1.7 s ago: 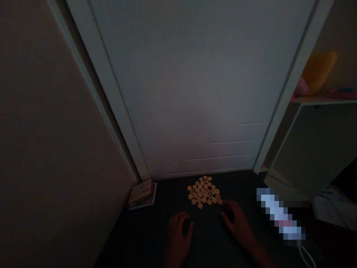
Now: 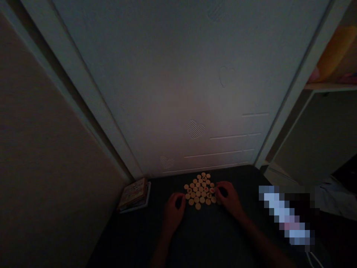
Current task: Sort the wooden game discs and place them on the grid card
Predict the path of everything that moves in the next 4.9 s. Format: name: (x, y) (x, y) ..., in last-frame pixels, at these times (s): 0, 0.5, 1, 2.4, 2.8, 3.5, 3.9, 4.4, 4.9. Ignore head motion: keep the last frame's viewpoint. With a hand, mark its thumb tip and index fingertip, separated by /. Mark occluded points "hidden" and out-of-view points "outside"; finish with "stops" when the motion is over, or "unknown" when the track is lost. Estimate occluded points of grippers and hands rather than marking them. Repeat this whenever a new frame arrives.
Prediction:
left hand: (185, 197)/(185, 197) (184, 198)/(185, 198) (184, 200)/(187, 203) (194, 210)/(192, 195) (194, 209)/(192, 194) (211, 188)/(208, 176) (215, 192)/(212, 179) (210, 223)/(208, 190) (203, 205)/(197, 182)
right hand: (217, 190)/(216, 188) (224, 187)/(223, 191) (226, 190)/(225, 190) (223, 186)/(222, 184) (223, 188)/(221, 184) (225, 189)/(222, 186) (225, 189)/(222, 186) (220, 218)/(218, 186) (218, 203)/(218, 185)

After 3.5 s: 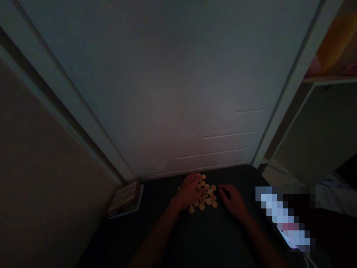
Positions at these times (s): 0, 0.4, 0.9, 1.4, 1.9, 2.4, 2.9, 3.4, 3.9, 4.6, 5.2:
pile of wooden game discs: (200, 194) (201, 194) (199, 195) (200, 193) (202, 192) (201, 189) (198, 190) (201, 189) (204, 189) (189, 191) (194, 190)
left hand: (206, 190)/(203, 177) (210, 194)/(207, 181) (203, 229)/(202, 193) (197, 208)/(191, 184) (203, 209)/(198, 182) (202, 205)/(198, 182) (188, 206)/(183, 183) (201, 189)/(198, 174) (205, 195)/(206, 182) (184, 209)/(180, 184) (190, 189)/(188, 176)
right hand: (221, 191)/(218, 188) (220, 191)/(218, 188) (214, 223)/(213, 188) (213, 206)/(213, 187) (210, 208)/(210, 182) (211, 199)/(212, 180) (217, 200)/(218, 187) (220, 199)/(220, 188) (215, 207)/(213, 189) (197, 204)/(195, 182) (205, 196)/(204, 181)

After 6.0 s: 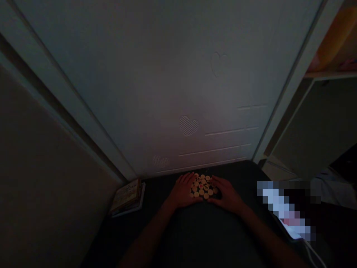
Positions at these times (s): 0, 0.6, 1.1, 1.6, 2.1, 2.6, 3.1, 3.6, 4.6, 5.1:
wooden disc with red character: hidden hidden hidden hidden (210, 193) (197, 200) (193, 202) (177, 203) (179, 212) (178, 208)
left hand: (203, 201)/(198, 176) (174, 198)/(171, 185) (173, 206)/(173, 196) (177, 208)/(180, 205) (178, 210)/(180, 209) (194, 203)/(194, 198) (194, 206)/(195, 205) (178, 204)/(178, 200) (178, 217)/(181, 211) (179, 216)/(178, 210)
right hand: (211, 201)/(210, 181) (217, 192)/(215, 185) (219, 197)/(215, 190) (217, 197)/(214, 192) (214, 201)/(213, 194) (201, 202)/(200, 200) (199, 204)/(199, 206) (203, 202)/(202, 204) (212, 196)/(211, 197) (216, 195)/(214, 191)

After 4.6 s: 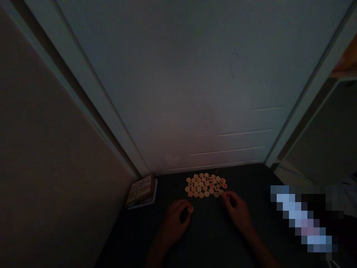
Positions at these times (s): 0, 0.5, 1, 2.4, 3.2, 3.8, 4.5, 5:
wooden disc with red character: (221, 193) (221, 193) (221, 193) (232, 188) (228, 187) (211, 204) (196, 214) (192, 215)
left hand: (189, 213)/(192, 208) (190, 212)/(189, 207) (188, 212)/(190, 207) (183, 203)/(183, 200) (186, 208)/(187, 204) (186, 213)/(191, 207) (188, 211)/(192, 207) (183, 213)/(189, 208)
right hand: (224, 196)/(222, 197) (227, 195)/(225, 192) (223, 199)/(220, 193) (235, 189)/(232, 182) (232, 190)/(230, 188) (210, 205)/(210, 203) (199, 212)/(197, 212) (198, 219)/(192, 217)

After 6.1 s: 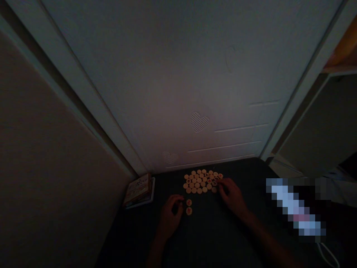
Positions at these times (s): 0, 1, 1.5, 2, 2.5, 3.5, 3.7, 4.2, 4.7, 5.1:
wooden disc with red character: (214, 190) (214, 190) (214, 192) (226, 182) (221, 190) (196, 207) stops
left hand: (181, 204)/(184, 201) (188, 207)/(189, 203) (185, 202)/(185, 198) (183, 201)/(184, 198) (183, 201)/(184, 198) (185, 204)/(186, 203) (186, 203)/(186, 202) (184, 191)/(185, 186) (180, 196)/(183, 193) (182, 192)/(189, 186)
right hand: (221, 188)/(216, 183) (216, 195)/(212, 191) (216, 196)/(214, 194) (229, 183)/(226, 179) (220, 190)/(221, 190) (195, 207)/(194, 210) (198, 202)/(197, 205) (224, 185)/(222, 186) (227, 186)/(224, 186) (227, 186)/(224, 186)

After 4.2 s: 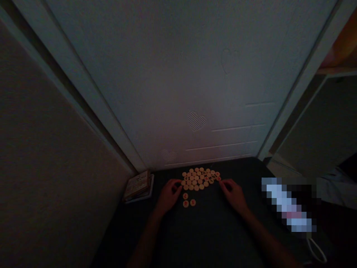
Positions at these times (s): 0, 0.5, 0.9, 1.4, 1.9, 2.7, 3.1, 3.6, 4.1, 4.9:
wooden disc with black character: (184, 183) (184, 183) (183, 182) (174, 187) (171, 182) (173, 181) (175, 184) (187, 212) stops
left hand: (182, 187)/(183, 183) (178, 191)/(181, 189) (180, 188)/(186, 182) (176, 189)/(178, 184) (170, 179)/(170, 178) (175, 183)/(174, 177) (177, 186)/(175, 181) (189, 216)/(186, 211) (188, 216)/(186, 210) (183, 191)/(183, 190)

